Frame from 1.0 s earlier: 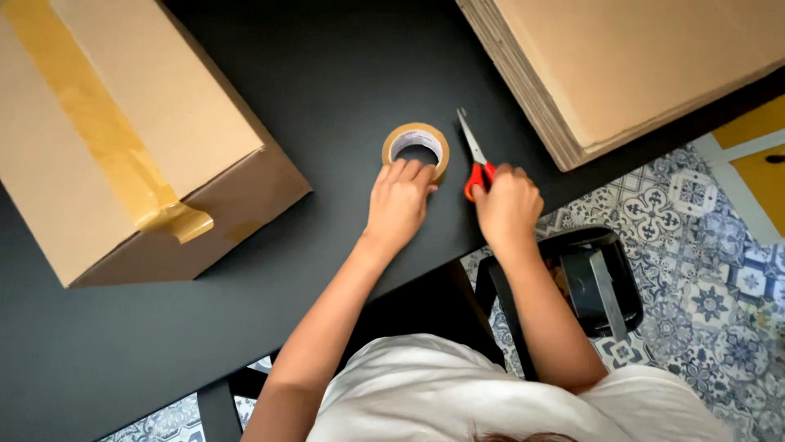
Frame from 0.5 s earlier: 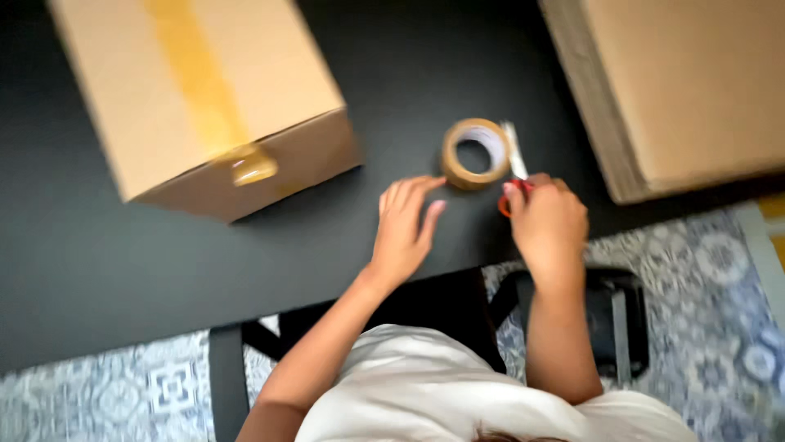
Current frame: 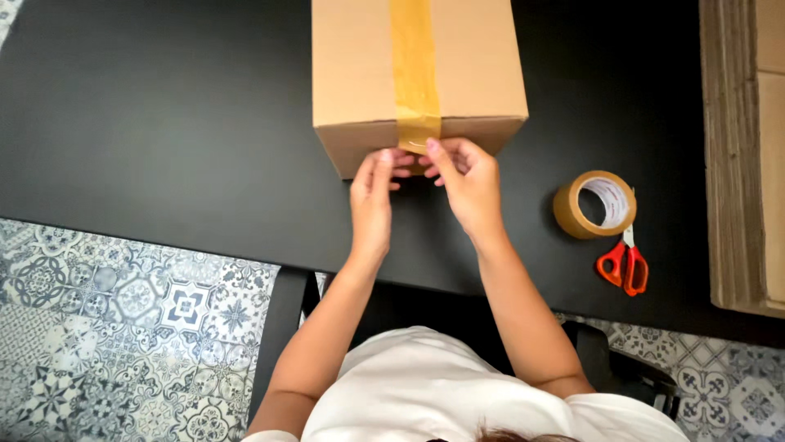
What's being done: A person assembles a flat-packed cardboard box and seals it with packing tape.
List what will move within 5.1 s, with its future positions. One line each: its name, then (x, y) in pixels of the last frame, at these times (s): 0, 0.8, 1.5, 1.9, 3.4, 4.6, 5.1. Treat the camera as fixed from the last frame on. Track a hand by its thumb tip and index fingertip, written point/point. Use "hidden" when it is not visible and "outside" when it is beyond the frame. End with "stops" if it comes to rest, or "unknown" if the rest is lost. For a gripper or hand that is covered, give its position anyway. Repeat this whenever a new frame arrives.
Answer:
taped cardboard box: (417, 71) (417, 71) (417, 71) (417, 71) (409, 64) (378, 54) (384, 48)
left hand: (385, 153)/(403, 151) (414, 139)/(411, 155) (411, 138)/(406, 151) (399, 124)/(383, 112) (322, 85)/(282, 28) (251, 2)/outside (453, 161)/(446, 117)
right hand: (432, 143)/(427, 149) (425, 144)/(426, 148) (419, 118)/(450, 89) (420, 134)/(443, 77) (505, 68)/(539, 4) (495, 172)/(478, 152) (505, 138)/(526, 92)

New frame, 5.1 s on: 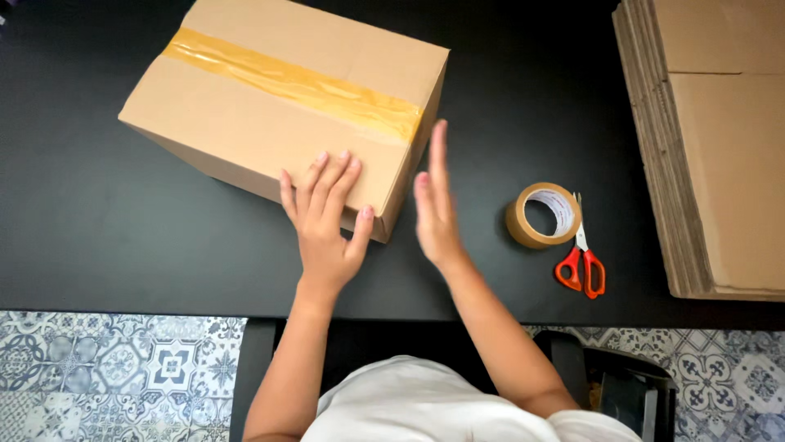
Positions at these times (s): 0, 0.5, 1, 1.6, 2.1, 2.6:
taped cardboard box: (294, 108) (272, 101) (214, 75) (92, 6) outside outside
left hand: (374, 203)/(362, 163) (354, 190)/(337, 150) (240, 131)/(178, 99) (38, 39)/outside outside outside
right hand: (424, 173)/(439, 127) (404, 158)/(407, 133) (307, 182)/(360, 111) (207, 83)/(198, 28) (118, 9)/outside outside

